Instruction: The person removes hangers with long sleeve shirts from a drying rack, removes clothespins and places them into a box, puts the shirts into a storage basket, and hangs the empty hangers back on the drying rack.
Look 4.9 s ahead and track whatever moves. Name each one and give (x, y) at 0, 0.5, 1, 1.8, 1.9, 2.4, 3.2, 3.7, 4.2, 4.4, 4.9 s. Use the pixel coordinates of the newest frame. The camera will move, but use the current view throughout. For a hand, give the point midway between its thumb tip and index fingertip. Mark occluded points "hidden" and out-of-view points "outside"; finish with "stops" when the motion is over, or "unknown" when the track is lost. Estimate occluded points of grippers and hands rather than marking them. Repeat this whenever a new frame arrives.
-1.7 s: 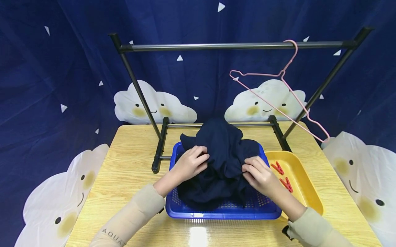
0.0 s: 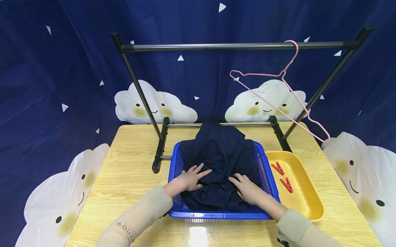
left hand: (209, 178) (209, 177) (207, 170) (205, 135) (205, 135) (207, 136) (209, 139) stops
right hand: (234, 184) (234, 183) (237, 176) (242, 137) (242, 136) (239, 138) stops

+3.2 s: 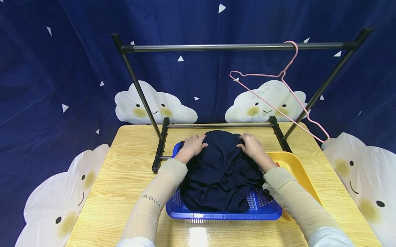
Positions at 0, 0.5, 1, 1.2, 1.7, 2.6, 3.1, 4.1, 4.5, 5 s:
dark navy long sleeve shirt: (220, 172) (220, 172) (220, 171) (220, 170) (220, 169) (219, 176) (218, 178) (219, 180) stops
left hand: (208, 140) (206, 143) (206, 142) (207, 139) (208, 140) (211, 158) (211, 169) (213, 176) (212, 179) unknown
right hand: (240, 141) (240, 141) (238, 140) (239, 139) (240, 141) (240, 161) (239, 170) (234, 175) (231, 179) unknown

